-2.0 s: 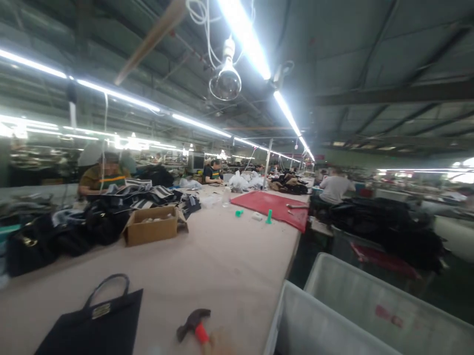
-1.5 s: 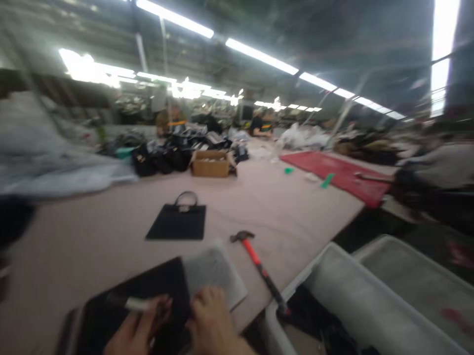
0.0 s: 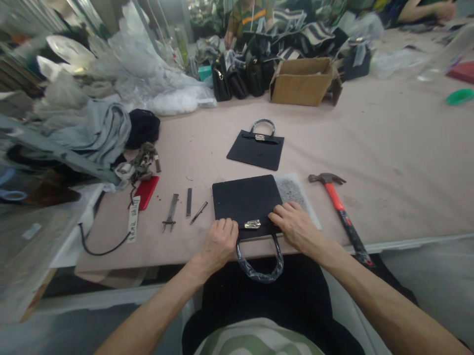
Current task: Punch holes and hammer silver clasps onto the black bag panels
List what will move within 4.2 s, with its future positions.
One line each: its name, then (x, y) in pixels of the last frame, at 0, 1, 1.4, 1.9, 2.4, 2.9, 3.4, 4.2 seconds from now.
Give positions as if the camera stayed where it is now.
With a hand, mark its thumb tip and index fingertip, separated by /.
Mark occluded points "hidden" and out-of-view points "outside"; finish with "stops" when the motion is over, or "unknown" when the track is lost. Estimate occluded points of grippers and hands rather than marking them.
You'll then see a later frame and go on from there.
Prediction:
flat dark metal chisel punch: (189, 202) (189, 202) (189, 202) (188, 198) (206, 208) (234, 214) (238, 217) (242, 216)
left hand: (231, 232)/(235, 227) (220, 236)/(232, 230) (183, 209)/(186, 210) (191, 208)/(189, 207) (214, 206)/(210, 210) (241, 217)/(243, 215) (244, 220)/(247, 217) (247, 222)/(250, 219)
right hand: (278, 221)/(271, 222) (275, 228)/(269, 226) (269, 227)/(265, 221) (268, 227)/(265, 223) (269, 227)/(265, 222) (269, 227)/(266, 223) (269, 226)/(266, 222) (305, 209)/(303, 207)

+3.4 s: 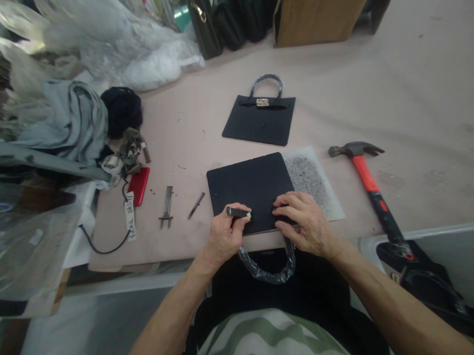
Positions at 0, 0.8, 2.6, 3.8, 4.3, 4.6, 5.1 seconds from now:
claw hammer with orange and black handle: (372, 188) (372, 188) (355, 247) (302, 185) stops
flat dark metal chisel punch: (238, 212) (243, 211) (251, 208) (250, 228) (243, 210) (248, 214) (252, 208)
left hand: (245, 215)/(249, 211) (250, 217)/(253, 213) (253, 217)/(255, 215) (249, 221)/(255, 217) (251, 213)/(254, 211) (254, 216)/(258, 212) (257, 213)/(262, 211)
right hand: (277, 221)/(273, 216) (326, 198)/(323, 195) (356, 269)/(371, 283) (287, 194)/(301, 191) stops

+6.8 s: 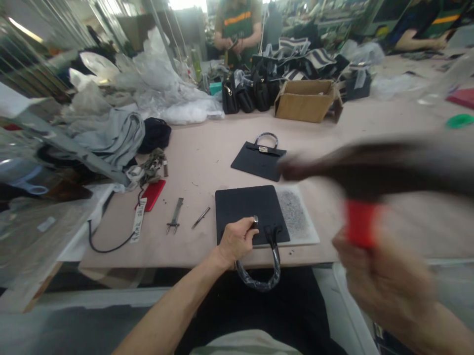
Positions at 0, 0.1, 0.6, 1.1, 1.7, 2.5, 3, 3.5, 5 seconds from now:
claw hammer with orange and black handle: (364, 237) (311, 244) (280, 214) (280, 217) (282, 216) (281, 215) (281, 215) (281, 214) (322, 221)
flat dark metal chisel punch: (254, 222) (254, 226) (253, 224) (246, 218) (194, 199) (194, 207) stops
thin round metal hole punch: (201, 218) (201, 218) (201, 218) (201, 218) (201, 218) (244, 222) (246, 219) (249, 224) (252, 229)
left hand: (254, 230)/(257, 229) (254, 230)/(257, 230) (258, 231)/(259, 229) (247, 219)/(249, 218) (201, 210)/(200, 209) (248, 213)/(240, 213) (247, 218)/(248, 219) (250, 226)/(256, 228) (253, 231)/(258, 232)
right hand: (326, 247)/(331, 261) (317, 247)/(328, 261) (274, 221)/(281, 222) (274, 220)/(282, 221) (274, 219)/(283, 222) (275, 220)/(282, 221) (275, 220)/(283, 221) (277, 216)/(282, 223) (323, 227)/(329, 243)

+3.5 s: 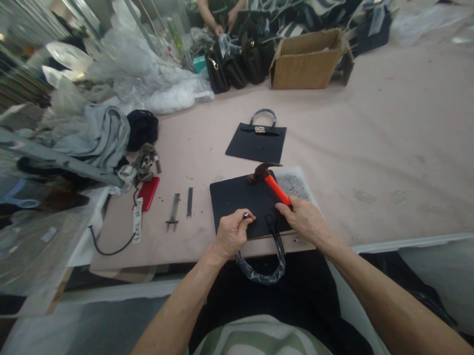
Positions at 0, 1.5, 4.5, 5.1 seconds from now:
claw hammer with orange and black handle: (284, 198) (330, 203) stops
black bag panel with wrapped handle: (247, 205) (247, 205) outside outside
right hand: (278, 203)/(284, 208) (330, 212)/(339, 229) outside outside

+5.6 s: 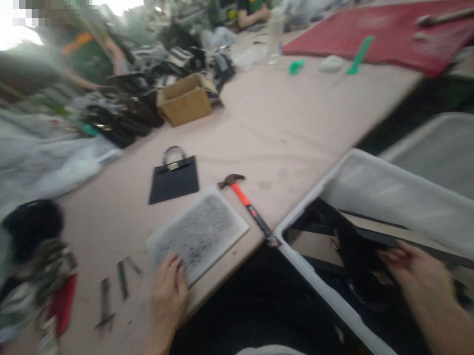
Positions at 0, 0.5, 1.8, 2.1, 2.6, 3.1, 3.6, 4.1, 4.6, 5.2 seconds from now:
black bag panel with wrapped handle: hidden (248, 225) (202, 232) (204, 231) (184, 231) stops
two-pronged metal punch: (105, 306) (105, 306) (105, 306) (105, 306) (105, 306) (105, 306) (105, 306) (104, 303) (103, 299) (120, 277)
left hand: (181, 271)/(183, 262) (149, 266)/(155, 260) (191, 299)/(198, 300) (171, 300)/(189, 302) (199, 297)/(216, 300) (206, 295)/(219, 297) (131, 296)/(137, 304) (119, 276)/(113, 286) (104, 302)/(93, 313) (116, 277)/(122, 272)

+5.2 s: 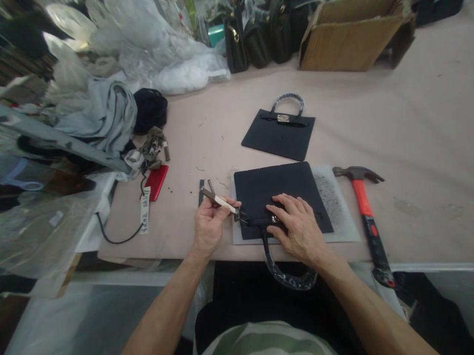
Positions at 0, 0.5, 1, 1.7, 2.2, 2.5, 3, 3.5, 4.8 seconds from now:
two-pronged metal punch: (221, 202) (231, 205) (236, 206) (233, 207) (231, 216) (231, 216) (245, 220) (248, 218) (232, 198)
left hand: (230, 204)/(227, 201) (240, 207)/(239, 204) (248, 212)/(247, 205) (245, 215)/(248, 210) (244, 222)/(246, 218) (245, 222)/(247, 218) (252, 224)/(255, 220) (256, 224)/(259, 222) (246, 206)/(249, 205)
right hand: (270, 224)/(267, 208) (270, 225)/(267, 208) (270, 225)/(267, 208) (271, 227)/(267, 210) (272, 230)/(266, 213) (271, 230)/(267, 213) (272, 231)/(267, 214) (343, 214)/(341, 204) (253, 226)/(257, 220)

